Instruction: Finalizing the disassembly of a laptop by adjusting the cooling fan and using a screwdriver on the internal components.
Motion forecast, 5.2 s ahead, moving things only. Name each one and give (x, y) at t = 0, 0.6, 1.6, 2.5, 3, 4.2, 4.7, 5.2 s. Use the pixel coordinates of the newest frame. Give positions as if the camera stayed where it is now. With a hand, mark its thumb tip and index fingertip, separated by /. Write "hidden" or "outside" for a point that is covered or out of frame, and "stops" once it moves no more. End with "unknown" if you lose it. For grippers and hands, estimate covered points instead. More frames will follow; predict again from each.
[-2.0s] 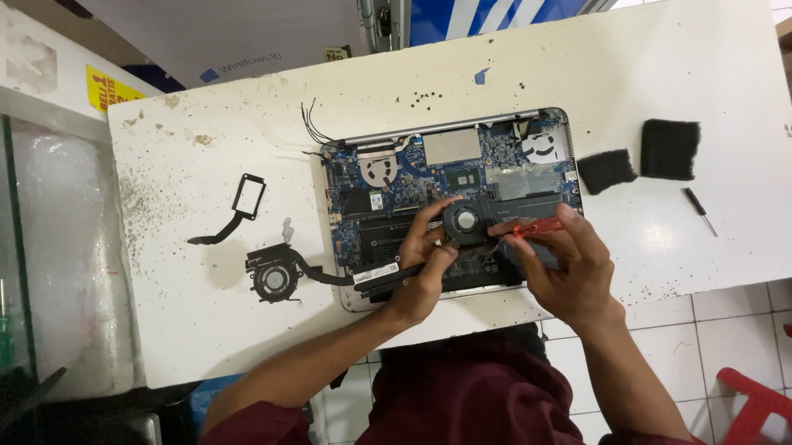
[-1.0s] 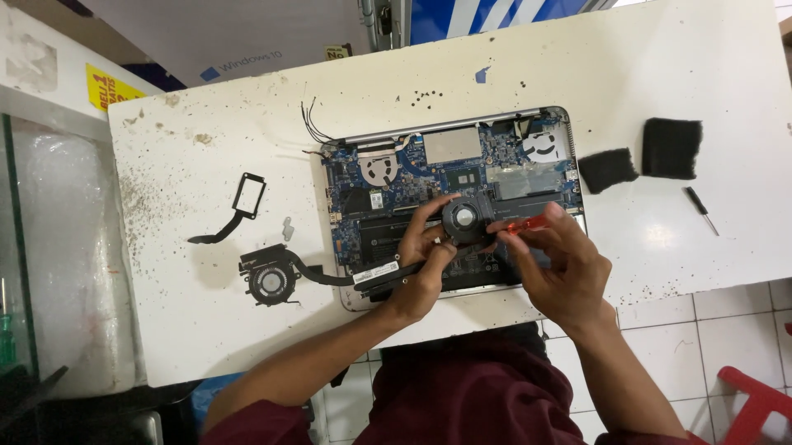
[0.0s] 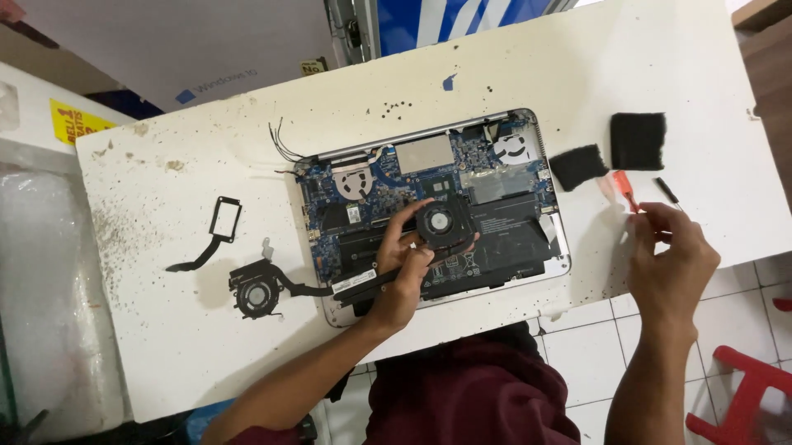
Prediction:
red-handled screwdriver: (630, 198) (613, 205) stops
small black screwdriver: (669, 194) (670, 189) (506, 224) (496, 235) (492, 239) (478, 236) (464, 247) (445, 253)
right hand: (638, 219)/(641, 209) (671, 194)/(673, 193) (522, 206)/(525, 197) (521, 215)/(516, 207) (512, 223)/(532, 199) (491, 227)/(516, 205) (474, 239)/(497, 223) (467, 236)/(474, 229)

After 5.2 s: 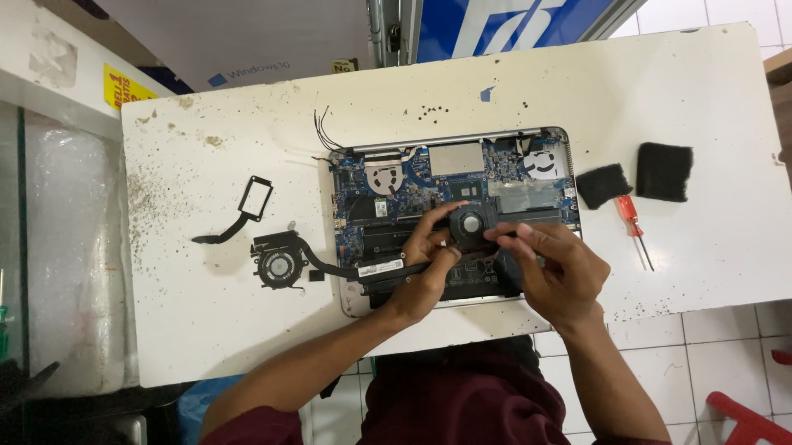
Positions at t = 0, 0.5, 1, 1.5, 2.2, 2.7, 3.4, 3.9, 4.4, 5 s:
right hand: (504, 235)/(514, 228) (507, 230)/(515, 234) (519, 241)/(539, 230) (537, 231)/(554, 221) (533, 234)/(550, 224) (538, 230)/(552, 218) (518, 237)/(542, 224) (511, 240)/(523, 234) (507, 241)/(517, 233) (499, 235)/(499, 223)

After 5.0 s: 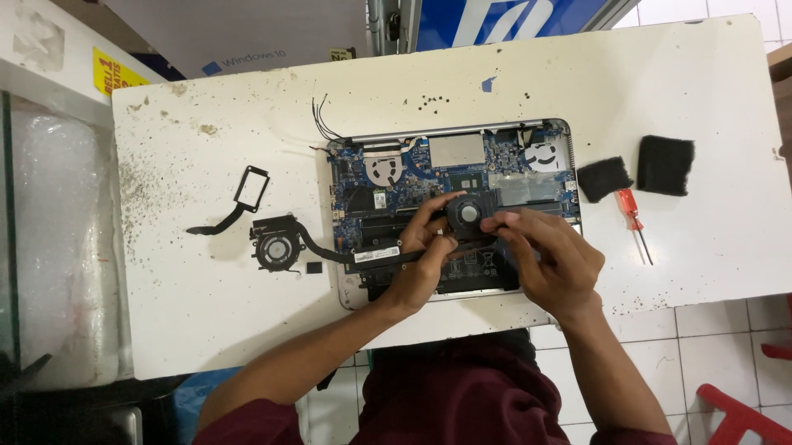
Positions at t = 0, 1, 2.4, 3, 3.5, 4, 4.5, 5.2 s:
left hand: (452, 238)/(460, 193) (452, 239)/(462, 192) (466, 224)/(458, 189) stops
right hand: (502, 226)/(503, 213) (499, 228)/(497, 230) (488, 235)/(484, 233) (486, 234)/(489, 238) (493, 231)/(485, 223) (501, 233)/(500, 222) (487, 245)/(491, 235) (494, 229)/(486, 220)

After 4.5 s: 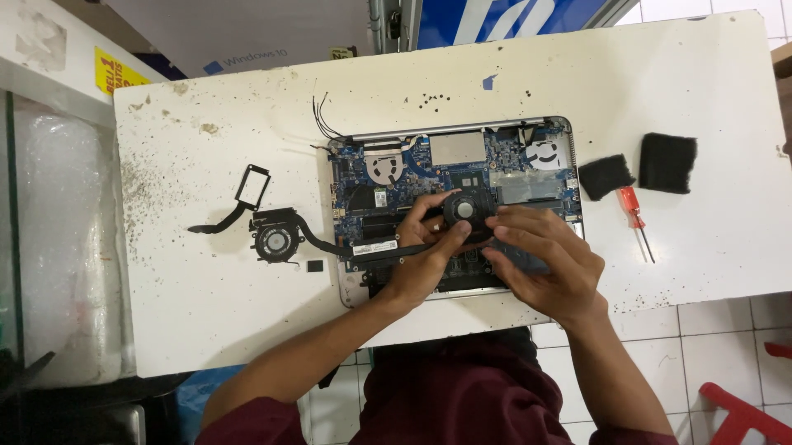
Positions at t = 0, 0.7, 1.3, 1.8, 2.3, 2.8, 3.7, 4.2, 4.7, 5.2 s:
small black screwdriver: hidden hidden (505, 226) (503, 227) (525, 233) (511, 232) (519, 258) (517, 258) (525, 247) hidden
right hand: (488, 244)/(492, 234) (495, 227)/(486, 219) (492, 227)/(504, 223) (500, 228)/(506, 230) (491, 227)/(497, 241) (499, 229)/(513, 247) (506, 230)/(500, 212) (504, 230)/(499, 217) (516, 219)/(516, 208) (533, 210)/(530, 193)

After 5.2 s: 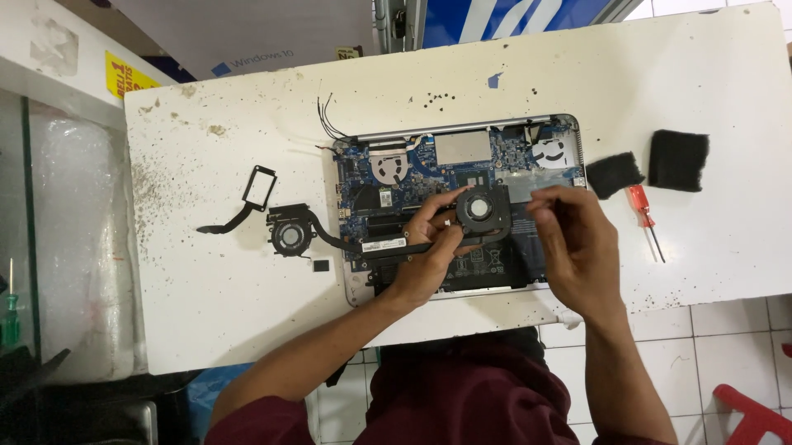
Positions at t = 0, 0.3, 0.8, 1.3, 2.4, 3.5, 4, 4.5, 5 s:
small black screwdriver: hidden hidden hidden hidden hidden hidden hidden (575, 191) (529, 202)
left hand: (463, 226)/(466, 191) (468, 231)/(478, 193) (467, 230)/(476, 197) (492, 238)/(489, 206) (477, 232)/(465, 209) (466, 235)/(479, 219) (466, 231)/(478, 216) (466, 222)/(476, 208) (465, 225)/(476, 209)
right hand: (538, 210)/(535, 192) (500, 213)/(505, 230) (499, 227)/(496, 241) (498, 227)/(494, 230) (486, 233)/(484, 234) (501, 219)/(487, 219) (502, 220)/(490, 217) (572, 197)/(577, 190) (538, 196)/(533, 188)

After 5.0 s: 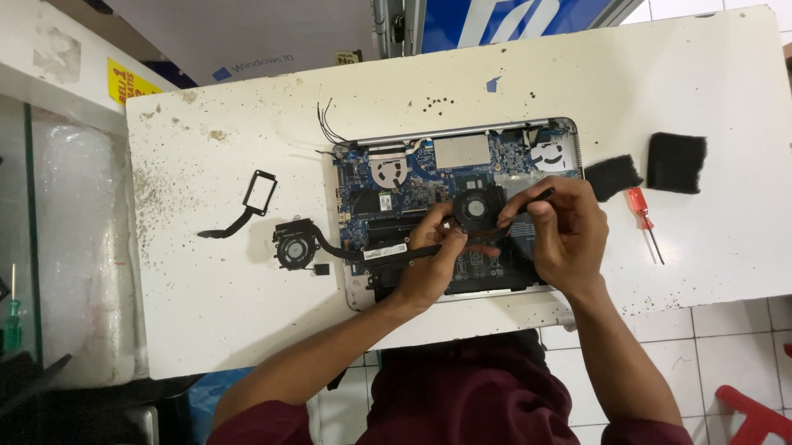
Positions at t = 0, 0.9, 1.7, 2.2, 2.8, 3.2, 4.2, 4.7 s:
dual-fan heatsink assembly: (385, 252) (381, 246) (381, 245) (381, 245) (379, 245) (375, 242) (369, 244) (366, 245)
small black screwdriver: (527, 206) (511, 215) (499, 223) (505, 226) (511, 229) (521, 225) (495, 226) (487, 236)
right hand: (536, 201)/(531, 192) (496, 219)/(507, 201) (490, 222)/(489, 221) (494, 225)/(502, 230) (494, 225)/(513, 232) (504, 217)/(531, 225) (487, 227)/(500, 225) (478, 242)/(481, 237)

